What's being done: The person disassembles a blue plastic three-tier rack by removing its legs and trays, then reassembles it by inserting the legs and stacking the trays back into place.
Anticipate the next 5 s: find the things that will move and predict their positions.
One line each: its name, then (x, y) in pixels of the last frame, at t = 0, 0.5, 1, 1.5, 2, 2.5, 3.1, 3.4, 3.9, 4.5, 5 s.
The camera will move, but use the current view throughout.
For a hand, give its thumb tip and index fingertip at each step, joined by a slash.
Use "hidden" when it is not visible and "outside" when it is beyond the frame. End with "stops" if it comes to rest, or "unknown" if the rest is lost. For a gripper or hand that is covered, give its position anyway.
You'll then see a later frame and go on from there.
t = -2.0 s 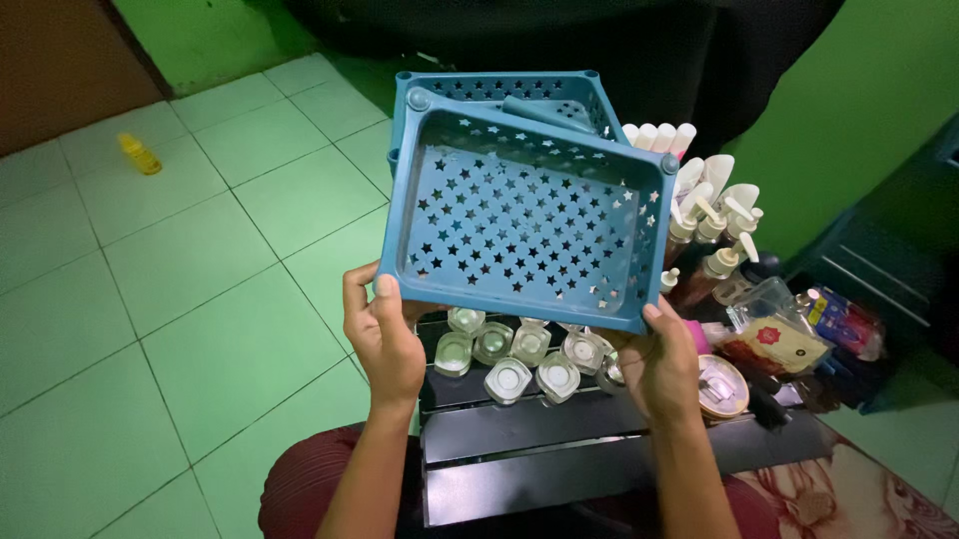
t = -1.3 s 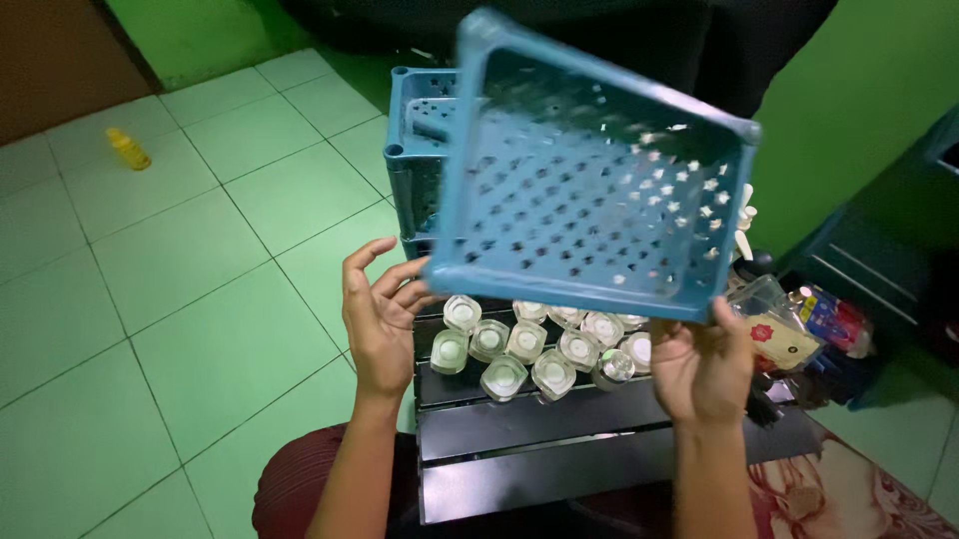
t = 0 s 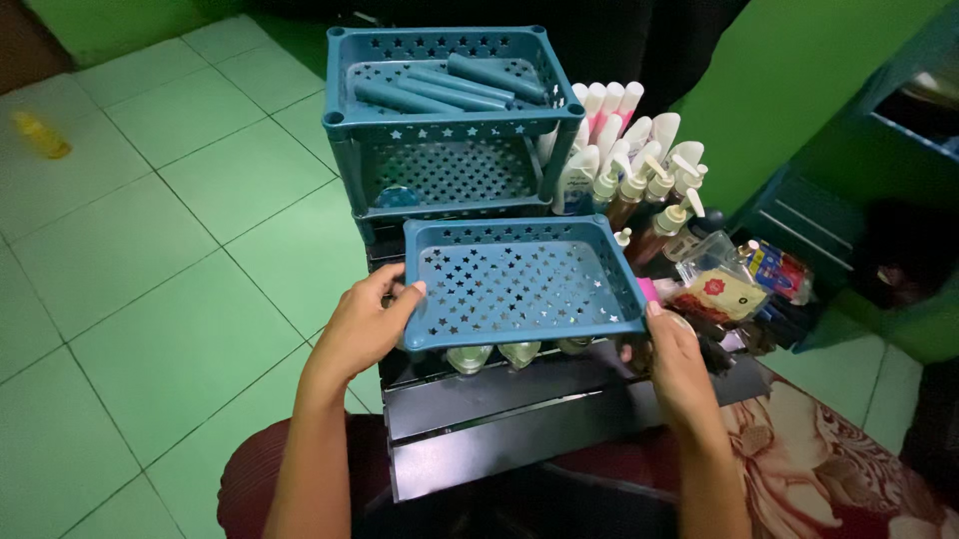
blue plastic tray with star holes: (520, 284) (489, 290) (446, 277) (451, 274) (491, 282) (496, 284) (501, 284) (501, 284) (505, 292) stops
small clear glass bottle with shiny cap: (574, 346) (577, 346) (579, 346) (675, 294) (633, 288) stops
left hand: (423, 288)/(421, 275) (378, 294)/(378, 270) (327, 290)/(335, 264) (339, 286)/(343, 259) (390, 291)/(387, 265) (399, 291)/(396, 268) (408, 288)/(386, 271) (391, 279)/(375, 264) (368, 253)/(357, 244) (375, 206)/(352, 189) (366, 202)/(359, 190)
right hand: (654, 305)/(630, 337) (652, 333)/(636, 321) (572, 357)/(594, 346) (668, 302)/(687, 286) (626, 292)/(640, 273) (648, 293)/(655, 280) (603, 304)/(609, 280) (583, 299)/(592, 273) (533, 187)/(552, 166) (542, 168)/(571, 130) (540, 156)/(540, 140)

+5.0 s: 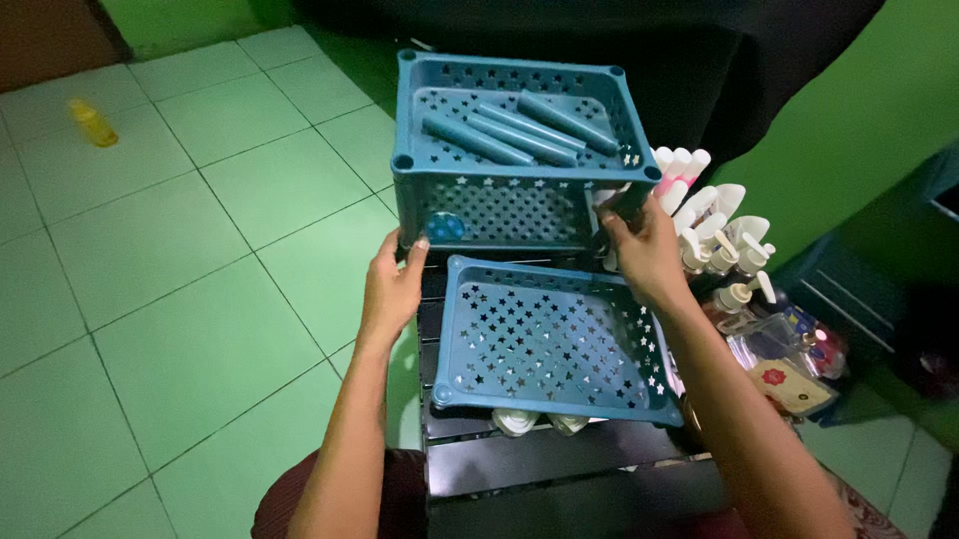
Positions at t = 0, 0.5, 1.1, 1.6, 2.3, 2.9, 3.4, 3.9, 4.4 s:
blue two-tier rack holding loose legs: (518, 159) (491, 125) (494, 187) (493, 196) (515, 211) (521, 217) (501, 219) (515, 227) (522, 233)
left hand: (423, 241)/(414, 225) (363, 229)/(336, 200) (433, 284)/(373, 228) (515, 321)/(504, 284) (522, 346)/(497, 302) (506, 339)/(486, 288) (514, 340)/(473, 291) (511, 335)/(481, 286) (516, 341)/(478, 286)
right hand: (607, 214)/(608, 197) (611, 197)/(613, 187) (628, 320)/(636, 275) (581, 363)/(591, 326) (553, 341)/(580, 369) (545, 356)/(557, 336) (532, 334)/(569, 352) (550, 356)/(589, 348) (553, 368)/(582, 358)

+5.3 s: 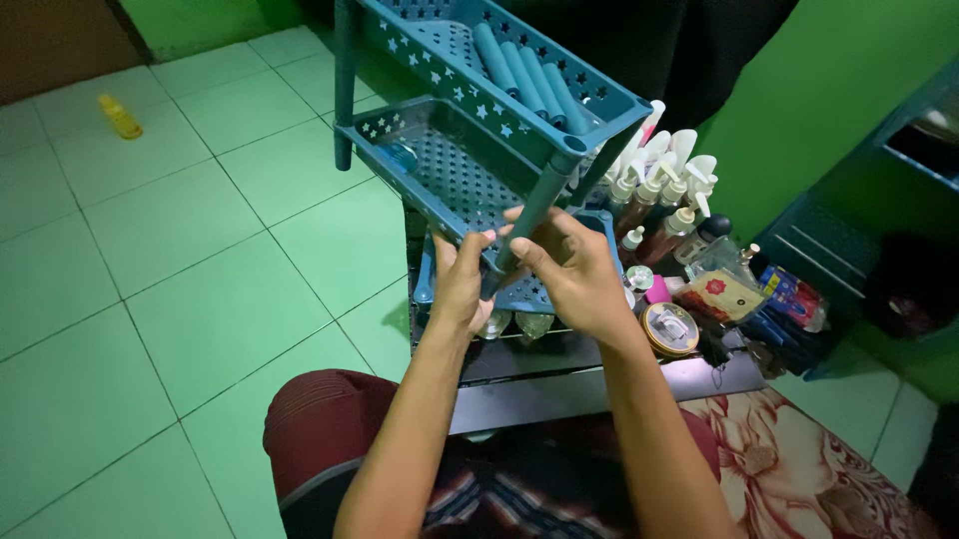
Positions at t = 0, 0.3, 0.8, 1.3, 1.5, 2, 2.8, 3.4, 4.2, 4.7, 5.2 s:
blue two-tier rack holding loose legs: (485, 129) (480, 132) (483, 129) (494, 124) (487, 121) (487, 128) (534, 146) (532, 135) (512, 143) (504, 148) (483, 147)
left hand: (487, 236)/(464, 203) (485, 240)/(458, 203) (484, 234)/(468, 209) (479, 234)/(468, 204) (474, 238)/(469, 212) (466, 245)/(456, 207) (401, 223)/(465, 212) (499, 285)/(495, 246) (517, 245)/(496, 221) (501, 247)/(494, 234) (492, 244)/(476, 224)
right hand: (516, 244)/(510, 218) (501, 251)/(519, 232) (509, 246)/(503, 221) (511, 247)/(502, 210) (502, 253)/(494, 219) (548, 236)/(555, 214) (627, 191)/(621, 202) (625, 165)/(616, 173) (584, 188)/(577, 200) (548, 210)/(558, 216) (534, 226)/(563, 224)

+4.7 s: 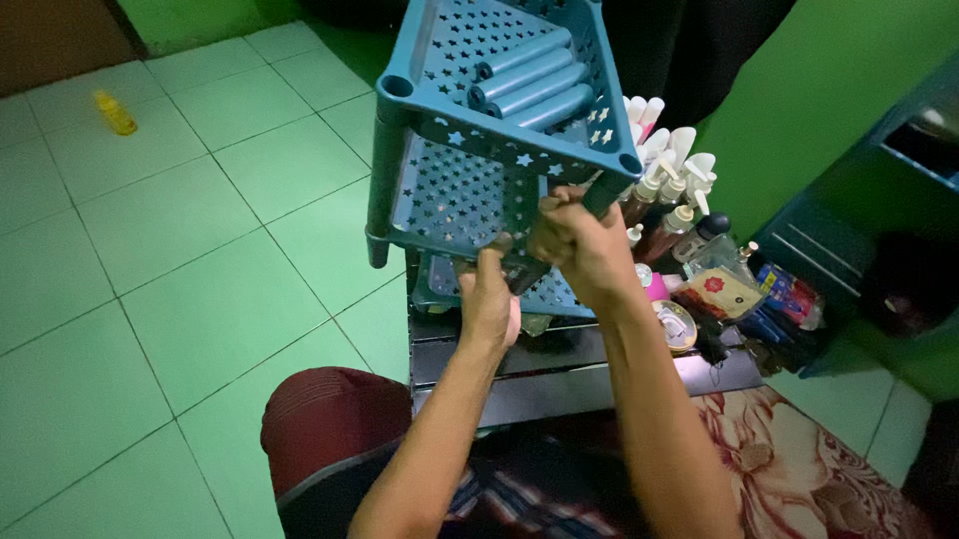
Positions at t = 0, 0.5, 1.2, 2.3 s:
blue two-tier rack holding loose legs: (502, 142) (481, 141) (478, 108) (474, 96)
left hand: (499, 242)/(492, 229) (490, 239)/(474, 219) (479, 212)/(489, 208) (475, 197)/(485, 194)
right hand: (546, 205)/(557, 211) (532, 221)/(562, 219) (534, 197)/(545, 177) (521, 203)/(525, 174)

